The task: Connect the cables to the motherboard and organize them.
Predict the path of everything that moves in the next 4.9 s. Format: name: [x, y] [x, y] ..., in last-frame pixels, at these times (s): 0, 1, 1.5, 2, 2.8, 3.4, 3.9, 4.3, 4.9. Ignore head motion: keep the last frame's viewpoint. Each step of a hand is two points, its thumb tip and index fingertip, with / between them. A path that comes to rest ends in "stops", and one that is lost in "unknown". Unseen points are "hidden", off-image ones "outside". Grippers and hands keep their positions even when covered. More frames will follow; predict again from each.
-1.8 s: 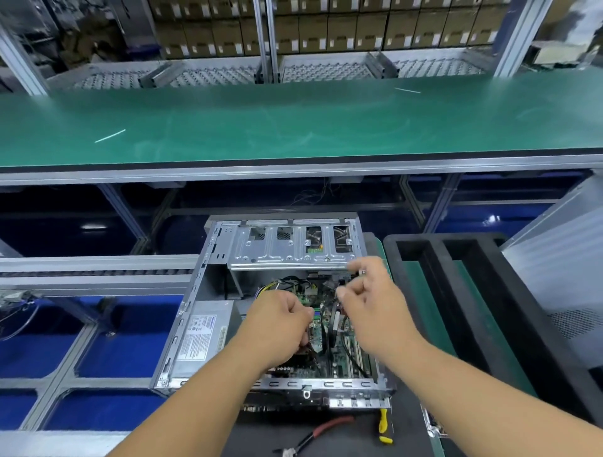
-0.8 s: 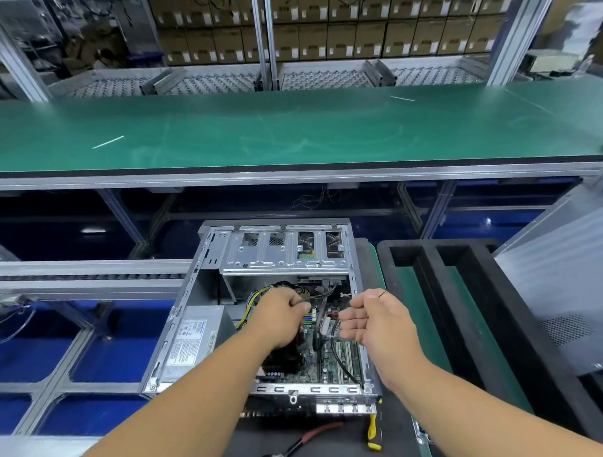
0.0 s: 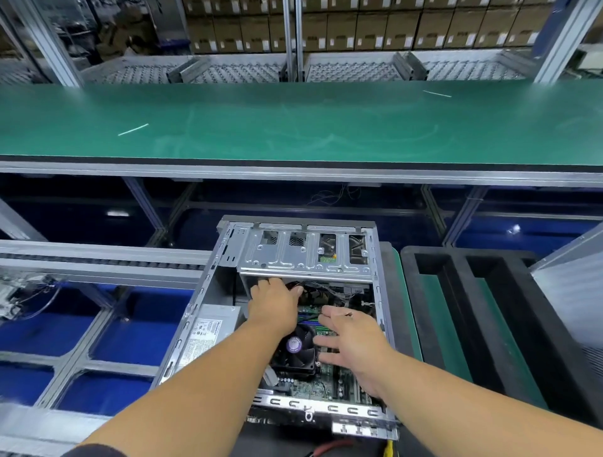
black and yellow cable bundle: [298, 290] [289, 296] [292, 296] [294, 294] [302, 289] [285, 284] [278, 291] [290, 288] [292, 290]
left hand: [297, 287]/[275, 290] [285, 299]/[275, 304] [287, 303]/[280, 303] [307, 296]/[285, 308] [298, 285]/[282, 302] [271, 299]/[273, 260] [259, 277]/[260, 264] [278, 294]/[280, 268] [300, 297]/[296, 289]
right hand: [329, 312]/[322, 307] [332, 312]/[316, 306] [333, 304]/[315, 308] [327, 305]/[312, 292] [328, 297]/[321, 289] [328, 304]/[311, 302] [329, 309]/[309, 306] [328, 304]/[318, 298] [327, 303]/[316, 295]

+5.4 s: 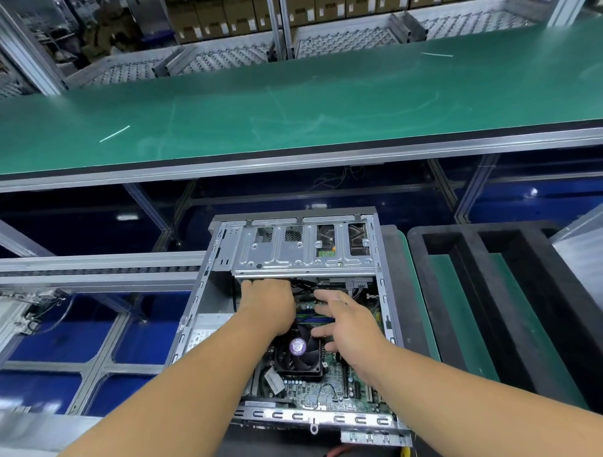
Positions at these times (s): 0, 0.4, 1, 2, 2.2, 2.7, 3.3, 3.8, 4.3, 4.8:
thin black cable tie: hidden hidden [347, 303] [328, 314] [328, 314] [326, 315] [334, 320] [333, 332] [333, 322] [333, 312]
left hand: [287, 300]/[281, 293] [284, 296]/[284, 302] [304, 296]/[295, 305] [302, 298]/[296, 304] [297, 294]/[298, 294] [306, 295]/[293, 302] [301, 304]/[288, 307] [311, 320]/[288, 311] [300, 313]/[286, 308] [305, 319]/[289, 309]
right hand: [332, 297]/[313, 290] [334, 297]/[315, 293] [337, 292]/[316, 299] [340, 290]/[317, 299] [341, 289]/[317, 298] [338, 291]/[315, 301] [326, 323]/[313, 341] [324, 324]/[310, 333] [325, 298]/[320, 321] [319, 300]/[304, 296]

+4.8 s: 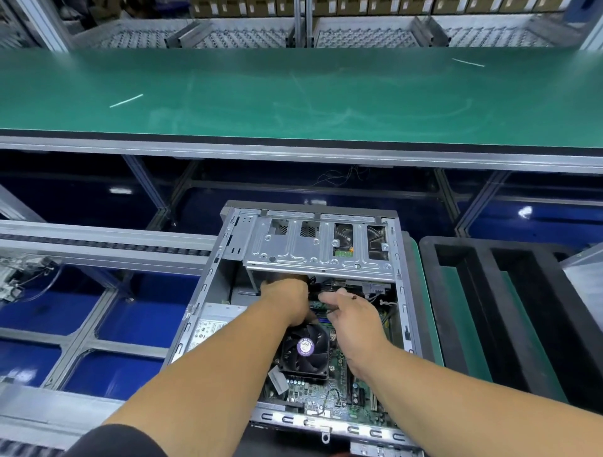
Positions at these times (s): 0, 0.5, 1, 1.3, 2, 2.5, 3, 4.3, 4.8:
thin black cable tie: [347, 315] [346, 306] [340, 307] [337, 308] [348, 304] [334, 304] hidden hidden hidden
left hand: [312, 318]/[298, 306] [310, 300]/[298, 303] [306, 306]/[300, 307] [304, 293]/[296, 301] [308, 291]/[301, 297] [304, 289]/[299, 299] [300, 297]/[303, 298] stops
right hand: [333, 301]/[317, 296] [340, 301]/[327, 316] [334, 291]/[329, 290] [340, 287]/[326, 290] [335, 300]/[322, 301] [325, 297]/[316, 296] [321, 297]/[306, 295] [314, 301]/[299, 304] [315, 298]/[306, 293]

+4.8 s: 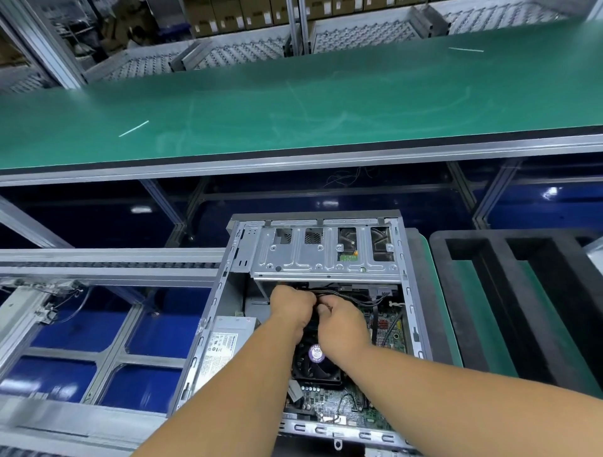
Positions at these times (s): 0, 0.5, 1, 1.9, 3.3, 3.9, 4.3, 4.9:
black and yellow cable bundle: [319, 294] [307, 293] [310, 292] [306, 294] [310, 296] stops
left hand: [308, 307]/[303, 302] [299, 305]/[301, 307] [317, 315]/[314, 311] [313, 314]/[312, 308] [301, 289]/[304, 291] [305, 293]/[319, 289] [303, 293]/[310, 291] [304, 298]/[305, 297]

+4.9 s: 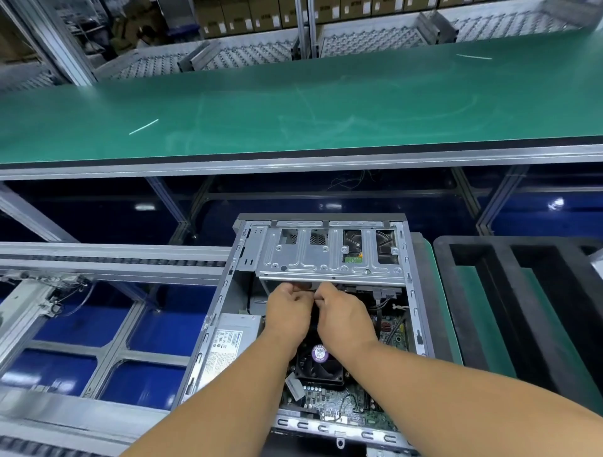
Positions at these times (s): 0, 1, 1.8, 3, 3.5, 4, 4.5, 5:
black and yellow cable bundle: [315, 298] [301, 316] [298, 316] [300, 314] [302, 313] stops
left hand: [308, 298]/[309, 298] [314, 305]/[317, 316] [330, 298]/[321, 317] [325, 299]/[323, 311] [326, 298]/[323, 312] [326, 305]/[322, 319] [326, 297]/[323, 313] [326, 296]/[323, 312]
right hand: [325, 302]/[319, 302] [331, 311]/[328, 312] [327, 317]/[327, 319] [332, 313]/[329, 315] [336, 313]/[335, 320] [334, 314]/[334, 318] [333, 314]/[330, 314] [331, 311]/[329, 310]

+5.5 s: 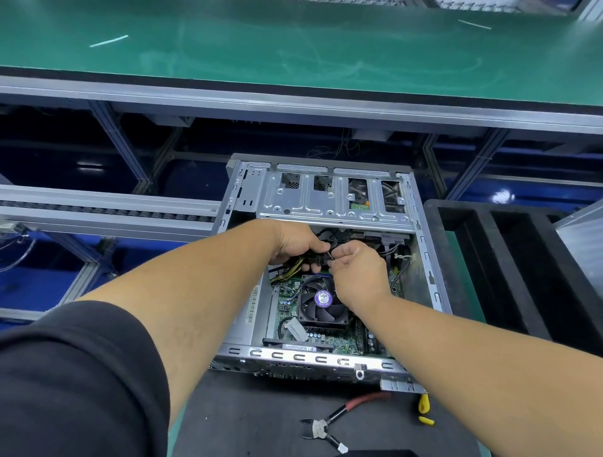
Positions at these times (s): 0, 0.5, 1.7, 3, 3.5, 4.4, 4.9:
left hand: [327, 245]/[323, 261] [327, 247]/[324, 262] [333, 266]/[309, 263] [318, 260]/[304, 259] [310, 250]/[315, 259] [321, 251]/[313, 259] [318, 242]/[308, 252]
right hand: [333, 260]/[332, 255] [333, 257]/[334, 257] [333, 263]/[328, 267] [327, 238]/[330, 258] [329, 244]/[324, 258] [325, 245]/[317, 252] [328, 260]/[321, 260]

